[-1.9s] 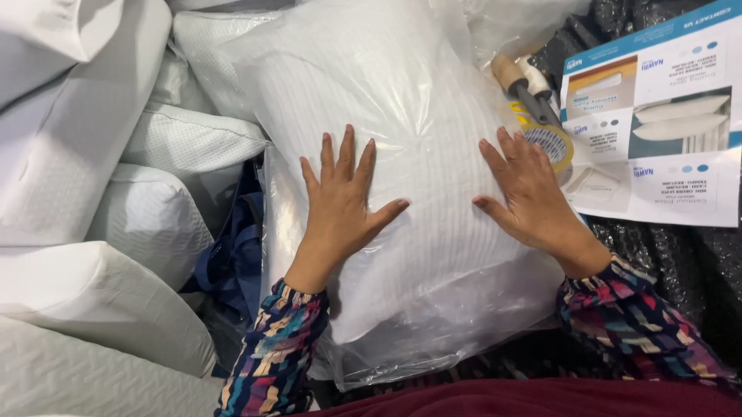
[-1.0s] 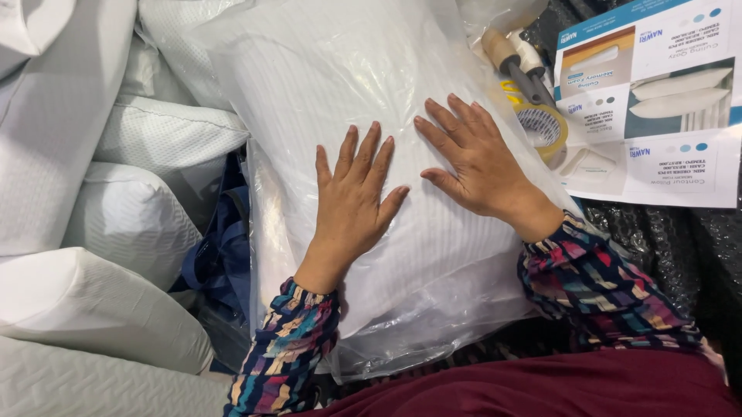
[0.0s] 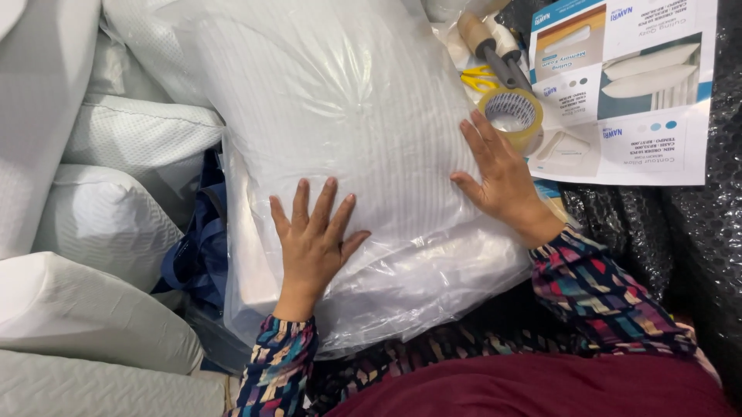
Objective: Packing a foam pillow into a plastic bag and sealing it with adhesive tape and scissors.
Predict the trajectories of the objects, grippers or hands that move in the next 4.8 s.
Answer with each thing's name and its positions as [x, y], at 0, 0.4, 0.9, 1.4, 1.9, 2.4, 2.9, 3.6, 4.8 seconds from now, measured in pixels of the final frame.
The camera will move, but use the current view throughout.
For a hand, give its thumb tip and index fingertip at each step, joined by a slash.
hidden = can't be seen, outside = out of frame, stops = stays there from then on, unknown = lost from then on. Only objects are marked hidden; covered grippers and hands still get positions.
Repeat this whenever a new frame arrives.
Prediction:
white pillow in clear plastic bag: [348, 127] [348, 137] [353, 140] [366, 144] [355, 134] [345, 133] [344, 135] [359, 131] [361, 151]
left hand: [372, 229]/[357, 192] [398, 262]/[386, 218] [400, 254]/[397, 218] [457, 219]/[459, 175] [468, 212]/[469, 166] [466, 213]/[466, 167] [473, 223]/[470, 174] [472, 223]/[468, 176] [466, 302]/[461, 263]
right hand: [452, 176]/[461, 120] [456, 210]/[464, 139] [462, 238]/[466, 171] [508, 151]/[509, 113] [490, 191]/[495, 123] [486, 172]/[486, 116] [475, 170]/[464, 128] [527, 119]/[521, 106] [507, 286]/[501, 273]

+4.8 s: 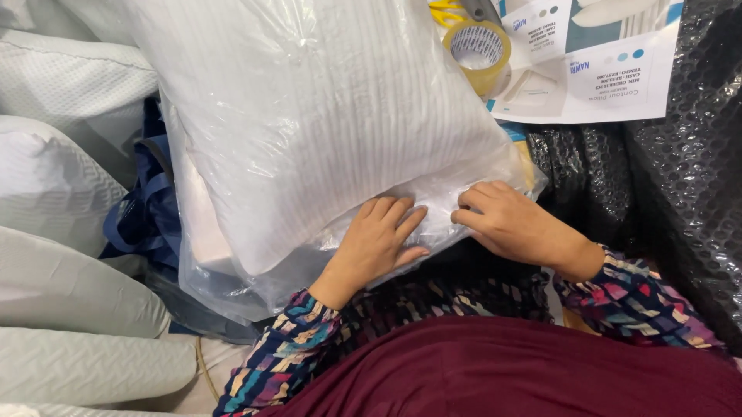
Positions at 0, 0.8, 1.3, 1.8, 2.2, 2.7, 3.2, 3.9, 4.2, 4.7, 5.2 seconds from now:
left hand: [428, 249]/[423, 211] [386, 239]/[410, 207] [349, 235]/[370, 208] [356, 280]/[378, 257] [364, 268]/[387, 253] [344, 269]/[370, 251] [307, 299]/[307, 275] [254, 328]/[249, 339] [279, 344]/[275, 335] [241, 327]/[233, 327] [218, 318]/[212, 324]
right hand: [469, 232]/[463, 219] [453, 189]/[452, 182] [509, 200]/[488, 161] [555, 164]/[537, 149] [570, 153]/[561, 128] [520, 168]/[546, 109] [578, 147]/[563, 141] [598, 161]/[571, 148] [564, 183]/[557, 161] [446, 263]/[455, 222] [454, 231]/[471, 226]

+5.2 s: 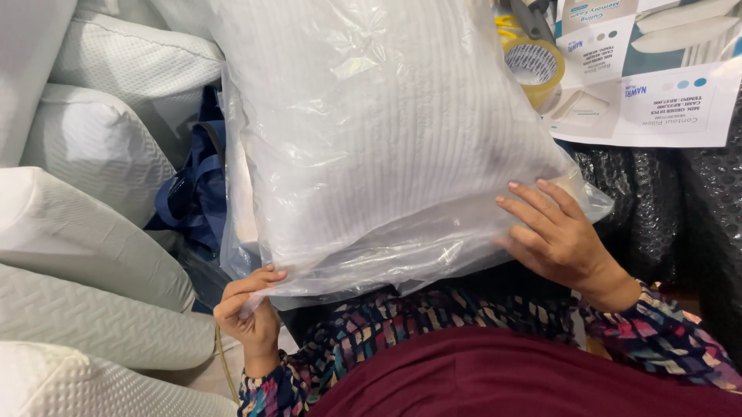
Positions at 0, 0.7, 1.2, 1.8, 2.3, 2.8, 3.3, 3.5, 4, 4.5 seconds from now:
white pillow in clear plastic bag: [373, 87] [368, 89] [365, 90] [344, 82] [364, 93] [335, 79] outside outside [335, 29] [327, 35]
left hand: [259, 292]/[253, 298] [230, 270]/[232, 272] [180, 261]/[207, 215] [296, 210]/[247, 156] [274, 159]/[274, 152] [202, 142]/[199, 129] unknown
right hand: [494, 237]/[513, 233] [529, 220]/[529, 229] [508, 176]/[508, 125] [442, 115]/[455, 45] [461, 56]/[472, 24] [471, 33]/outside [426, 164]/[407, 131] [421, 208]/[400, 182] [491, 206]/[461, 202] outside

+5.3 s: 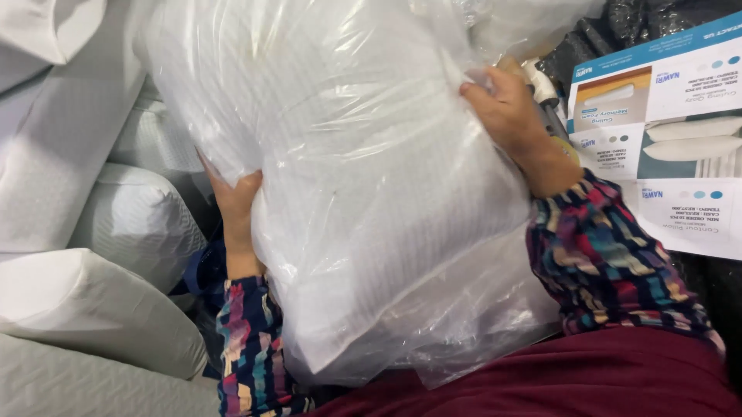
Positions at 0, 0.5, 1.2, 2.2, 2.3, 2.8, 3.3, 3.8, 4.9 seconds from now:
white pillow in clear plastic bag: [354, 156] [397, 142] [386, 148] [395, 160] [392, 159] [398, 160] [392, 172] [385, 171] [392, 172]
left hand: [271, 165]/[198, 125] [326, 161]/[277, 119] [374, 271]/[353, 216] [392, 359]/[388, 306] [397, 367]/[394, 309] [416, 382]/[414, 314] [461, 275]/[447, 218] [470, 282]/[457, 224] [428, 296]/[413, 250]
right hand: [455, 89]/[449, 85] [518, 145]/[561, 92] [456, 212]/[476, 152] [464, 362]/[437, 318] [470, 374]/[442, 330] [472, 360]/[453, 344] [466, 284]/[493, 225] [460, 268]/[478, 203] [467, 245]/[482, 190]

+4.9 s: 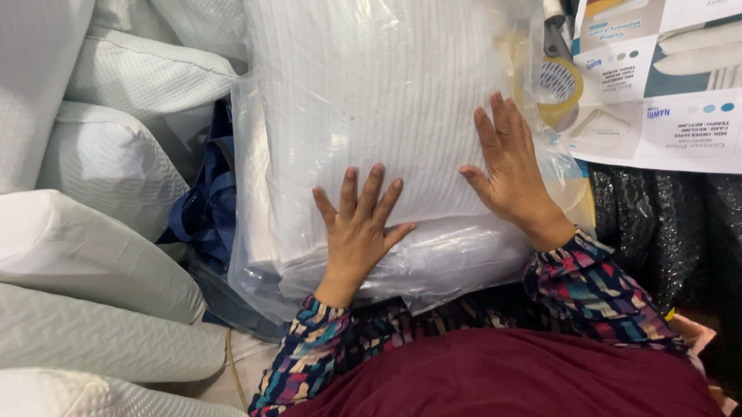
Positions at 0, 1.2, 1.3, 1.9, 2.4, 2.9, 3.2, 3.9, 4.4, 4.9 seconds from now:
white pillow in clear plastic bag: [380, 90] [389, 112] [391, 114] [396, 109] [398, 108] [403, 111] [400, 107] [381, 110] stops
left hand: [420, 225]/[404, 176] [451, 290]/[452, 224] [459, 306]/[459, 232] [411, 271]/[428, 272] [397, 274]/[417, 257] [389, 224]/[399, 209] [390, 206]/[400, 196] [381, 211]/[375, 195] [254, 272]/[266, 260] [241, 247]/[237, 236]
right hand: [461, 169]/[477, 108] [544, 270]/[512, 260] [550, 271]/[515, 259] [579, 260]/[554, 243] [641, 244]/[625, 229] [605, 289]/[601, 249] [630, 190]/[627, 174] [391, 199]/[396, 189] [382, 180]/[384, 175] [384, 178]/[386, 170]

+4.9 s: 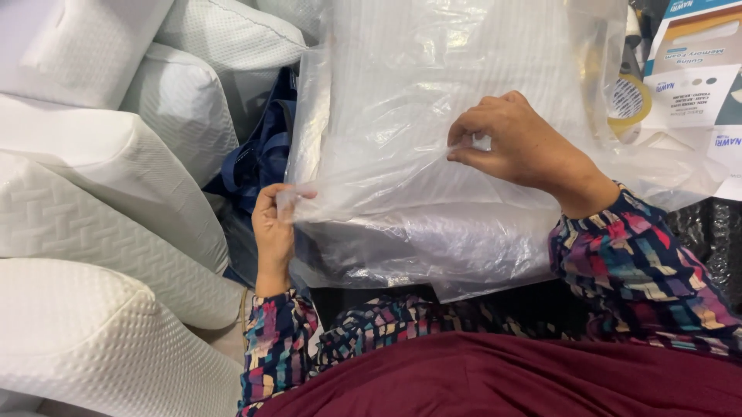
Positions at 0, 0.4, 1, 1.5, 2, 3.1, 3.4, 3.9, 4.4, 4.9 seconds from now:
white pillow in clear plastic bag: [458, 83] [454, 84] [451, 80] [447, 83] [469, 78] [477, 77] [474, 77] [490, 63] [480, 69] [477, 68]
left hand: [292, 200]/[289, 189] [315, 227]/[304, 216] [259, 168]/[247, 158] [264, 155]/[258, 148] [263, 152]/[259, 148] [462, 171]/[444, 161] [459, 157]/[445, 156] [460, 151]/[447, 150] [464, 158]/[450, 145] [385, 179]/[374, 162]
right hand: [449, 151]/[452, 145] [449, 149]/[446, 143] [457, 150]/[452, 139] [507, 214]/[517, 141] [636, 206]/[641, 188] [689, 157]/[702, 147] [693, 139]/[708, 100] [494, 196]/[517, 119] [499, 154]/[504, 147] [501, 143]/[503, 139]

